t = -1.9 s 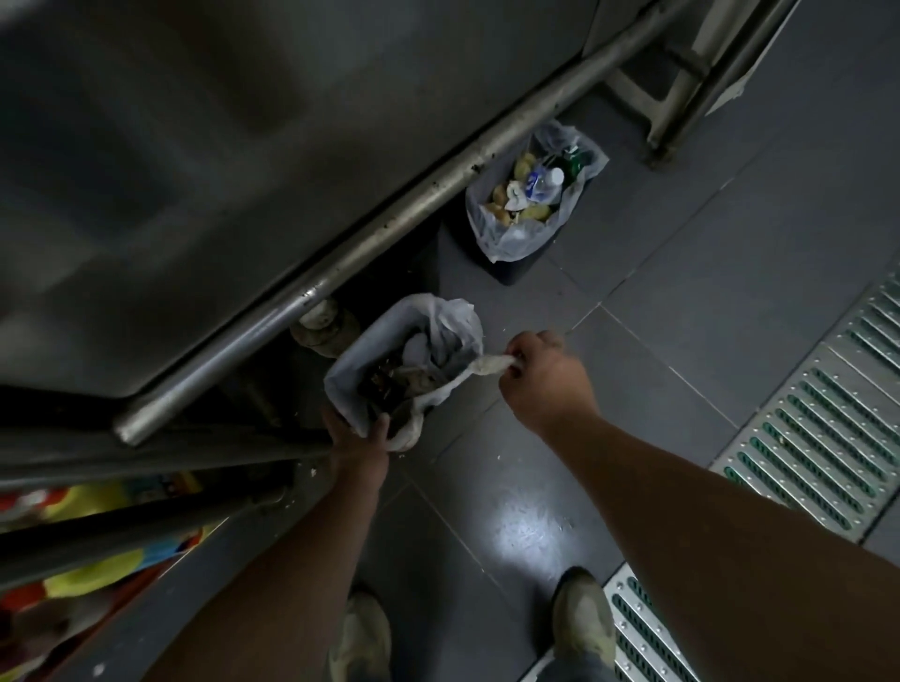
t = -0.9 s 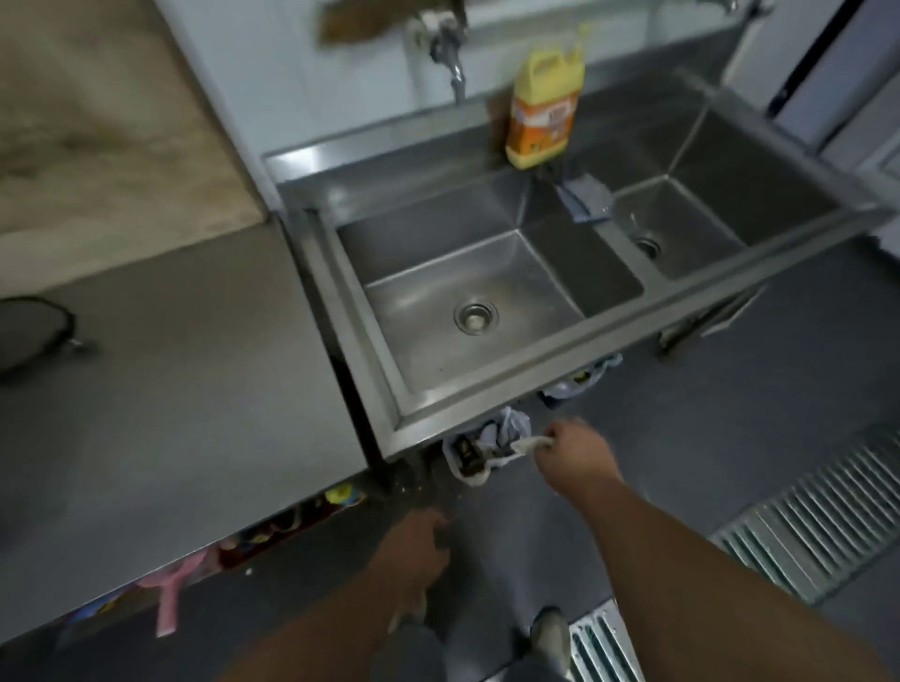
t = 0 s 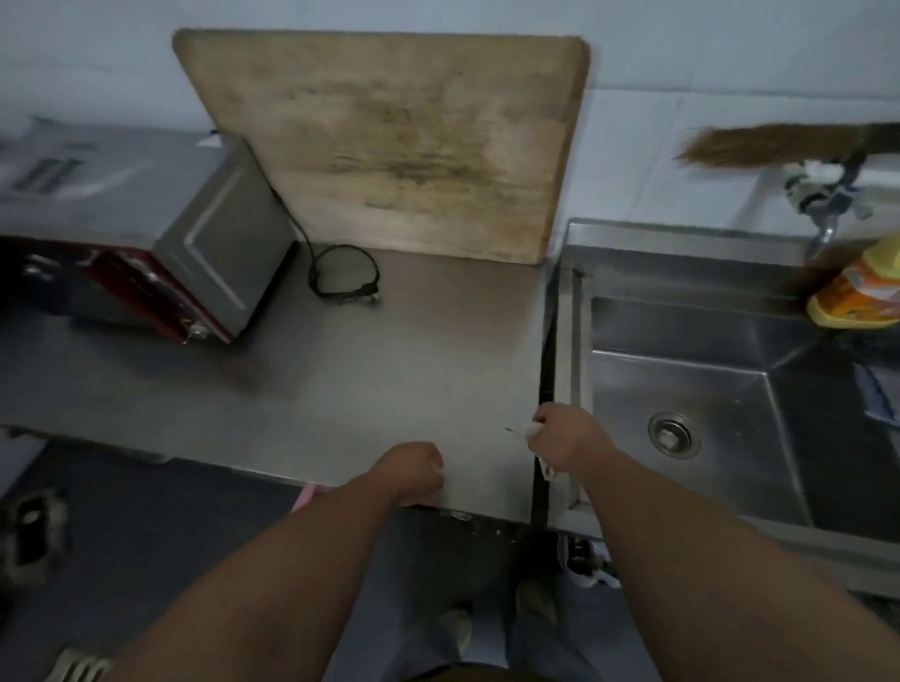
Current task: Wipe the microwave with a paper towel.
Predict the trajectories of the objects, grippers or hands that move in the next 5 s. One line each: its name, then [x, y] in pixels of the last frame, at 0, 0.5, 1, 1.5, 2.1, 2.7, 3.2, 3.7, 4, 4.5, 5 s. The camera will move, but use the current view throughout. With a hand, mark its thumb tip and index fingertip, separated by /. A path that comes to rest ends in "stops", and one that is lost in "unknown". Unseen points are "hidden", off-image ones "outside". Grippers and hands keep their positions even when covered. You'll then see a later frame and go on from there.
white paper towel: [532, 433] [451, 436] [463, 457] [355, 423] [213, 370] [222, 358] [237, 277] [84, 191] [50, 194] [105, 144] [21, 184]
left hand: [435, 479]/[437, 462] [376, 527]/[380, 520] [373, 491]/[379, 481] [246, 474]/[258, 468] [103, 418]/[113, 418] [34, 318]/[41, 325] outside outside/[20, 195] [5, 194]/[27, 172] [16, 193]/[32, 166] [14, 193]/[27, 163]
right hand: [532, 433]/[535, 429] [458, 433]/[459, 426] [462, 454]/[467, 443] [355, 419]/[365, 410] [207, 365]/[218, 364] [214, 354]/[230, 352] [219, 269]/[244, 265] [84, 192]/[97, 188] [34, 209]/[66, 203] [69, 155]/[119, 149] outside/[41, 194]

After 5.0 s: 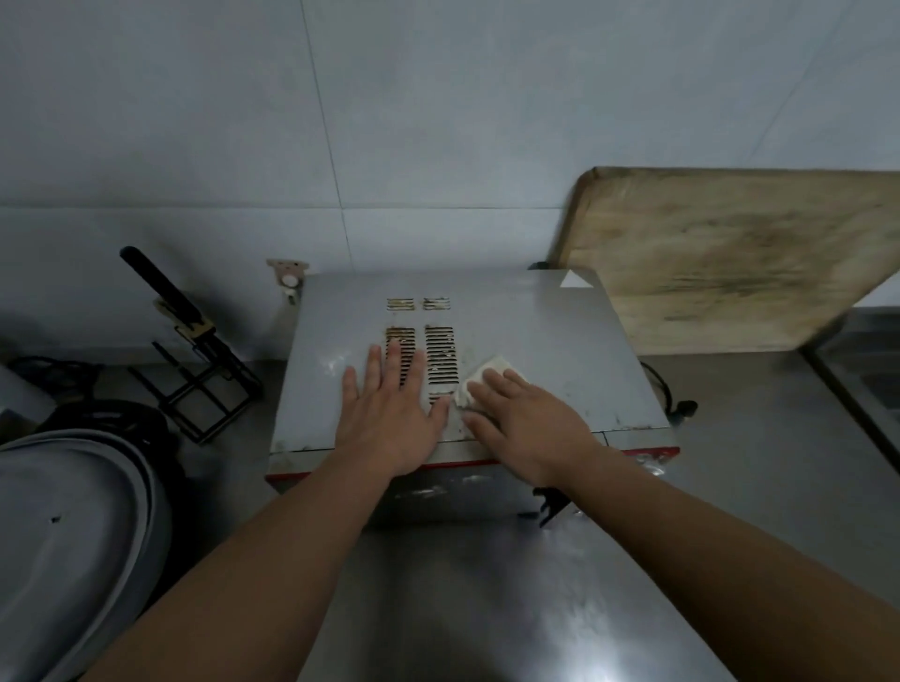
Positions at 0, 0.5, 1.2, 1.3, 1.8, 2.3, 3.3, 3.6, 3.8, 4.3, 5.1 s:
white paper towel: [484, 381] [460, 324] [468, 267] [462, 267] [459, 361] [438, 301] [475, 359] [534, 307] [532, 264] [518, 399] [518, 360]
right hand: [468, 409]/[470, 383] [453, 341]/[455, 329] [465, 278]/[462, 272] [462, 277]/[462, 272] [459, 382]/[452, 363] [437, 320]/[433, 300] [481, 389]/[473, 359] [528, 321]/[531, 302] [530, 278]/[522, 266] [514, 437]/[515, 389] [526, 386]/[517, 365]

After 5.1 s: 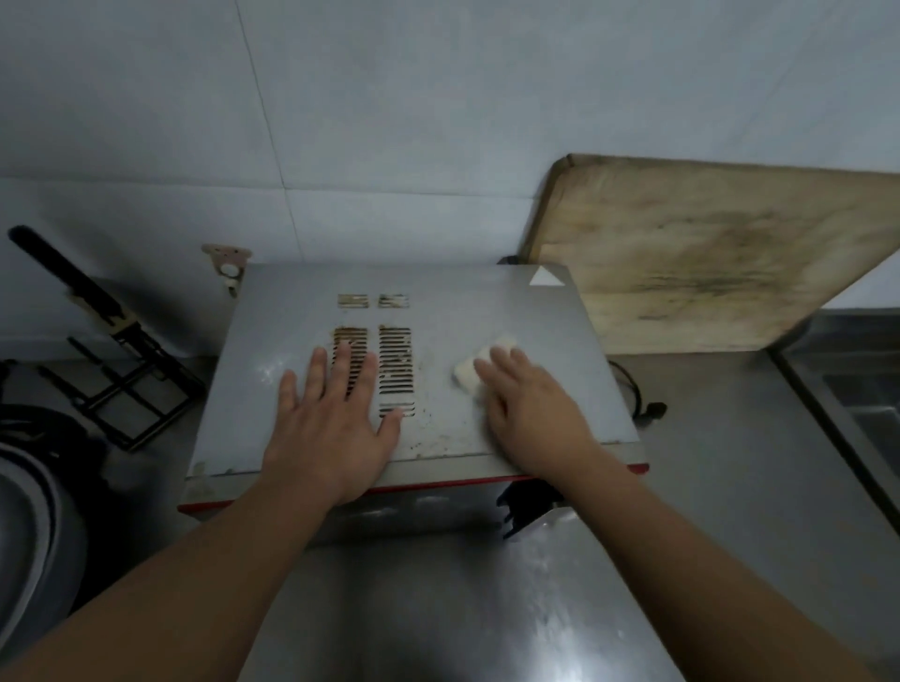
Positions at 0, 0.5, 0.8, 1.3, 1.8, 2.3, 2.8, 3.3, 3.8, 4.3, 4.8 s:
white paper towel: [482, 366] [530, 280] [537, 310] [548, 298] [565, 371] [490, 326] [485, 443] [550, 413] [386, 410] [394, 439] [373, 358]
left hand: [398, 404]/[366, 344] [397, 399]/[368, 341] [397, 401]/[368, 342] [401, 398]/[369, 339] [401, 400]/[369, 342] [401, 400]/[369, 341] [402, 401]/[370, 342] [402, 401]/[370, 342] [361, 361]/[369, 337] [400, 418]/[394, 372] [393, 355]/[372, 310]
right hand: [490, 395]/[481, 371] [533, 286]/[535, 284] [537, 329]/[537, 313] [549, 309]/[550, 296] [567, 394]/[562, 366] [493, 339]/[489, 318] [485, 490]/[482, 436] [529, 449]/[549, 394] [388, 435]/[393, 368] [482, 367]/[499, 334] [480, 367]/[499, 331]

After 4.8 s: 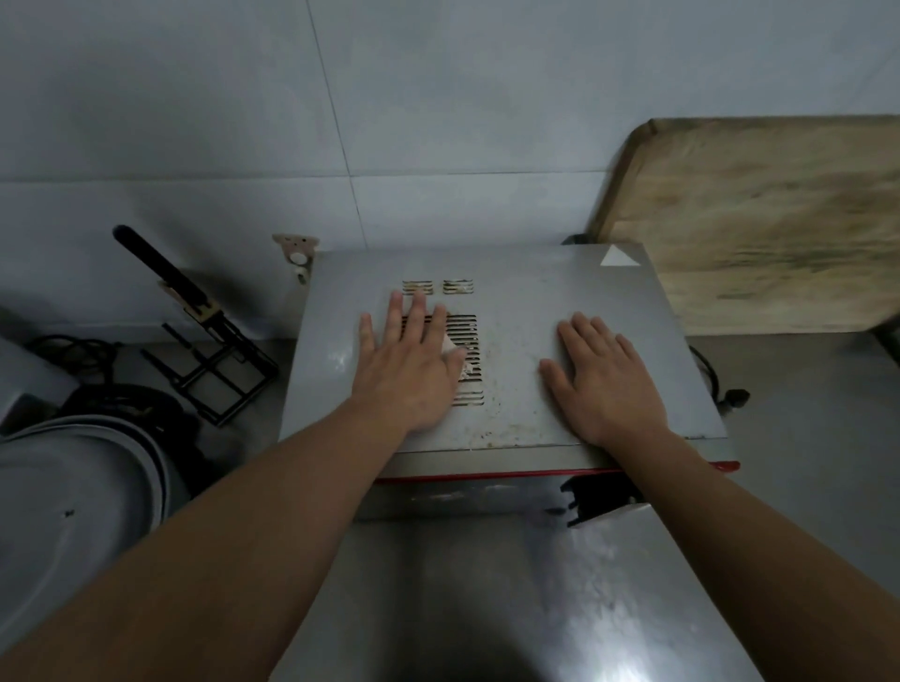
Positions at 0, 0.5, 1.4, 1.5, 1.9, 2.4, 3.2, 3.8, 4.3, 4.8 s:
white paper towel: [439, 347] [434, 382] [428, 339] [423, 338] [377, 412] [352, 410] [362, 345] [360, 356] [351, 301] [360, 247]
left hand: [459, 345]/[436, 299] [454, 388]/[431, 333] [427, 347]/[427, 304] [431, 355]/[425, 310] [371, 460]/[386, 405] [351, 435]/[347, 408] [356, 351]/[366, 324] [355, 378]/[363, 345] [340, 318]/[354, 305] [341, 255]/[352, 247]

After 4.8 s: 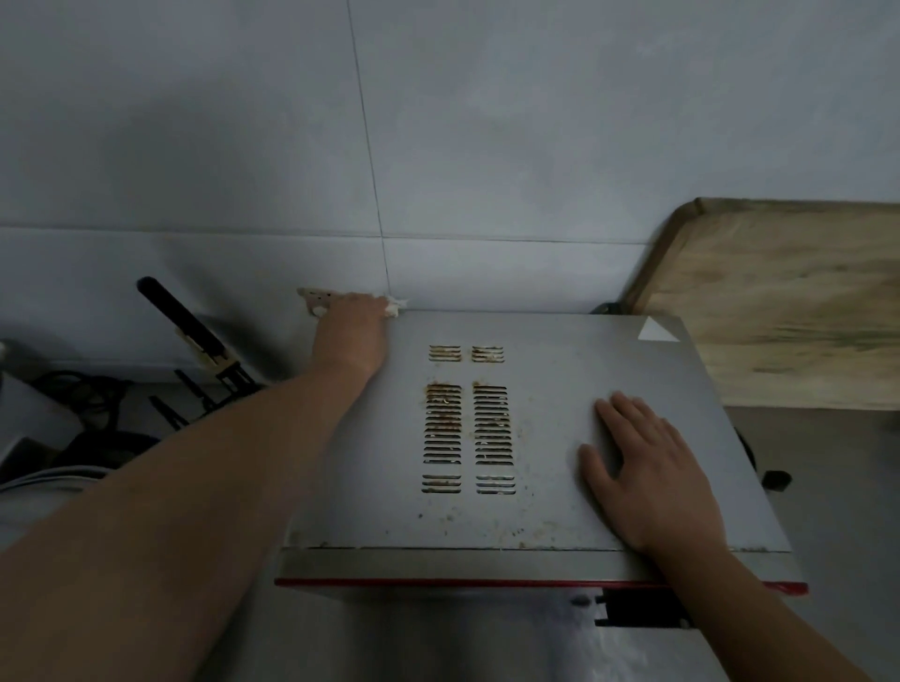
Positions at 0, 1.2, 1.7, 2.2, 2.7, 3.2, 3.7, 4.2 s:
white paper towel: [387, 307] [460, 322] [415, 508] [484, 413] [476, 315] [382, 464] [337, 517] [496, 468]
left hand: [367, 315]/[378, 306] [452, 344]/[464, 333] [388, 575]/[424, 530] [472, 430]/[506, 405] [461, 323]/[473, 315] [375, 488]/[402, 460] [326, 558]/[357, 518] [486, 505]/[523, 454]

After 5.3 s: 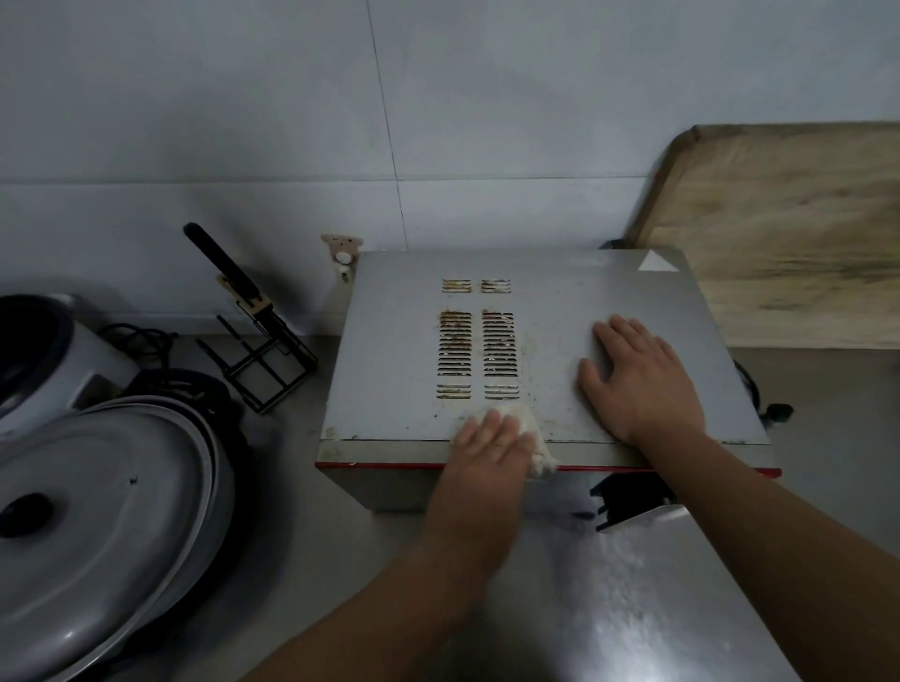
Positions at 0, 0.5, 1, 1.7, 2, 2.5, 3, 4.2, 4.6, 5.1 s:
white paper towel: [517, 433] [445, 419] [336, 417] [536, 417] [436, 421] [349, 415] [325, 387] [334, 397] [331, 394] [328, 364]
left hand: [507, 474]/[517, 453] [431, 457]/[448, 435] [326, 444]/[332, 417] [551, 445]/[560, 406] [431, 448]/[458, 405] [351, 439]/[365, 390] [318, 396]/[335, 388] [312, 405]/[349, 391] [304, 403]/[347, 386] [315, 376]/[354, 372]
right hand: [585, 358]/[602, 322] [587, 357]/[603, 321] [586, 358]/[603, 321] [585, 360]/[603, 325] [585, 360]/[602, 324] [432, 368]/[440, 317] [368, 354]/[386, 317] stops

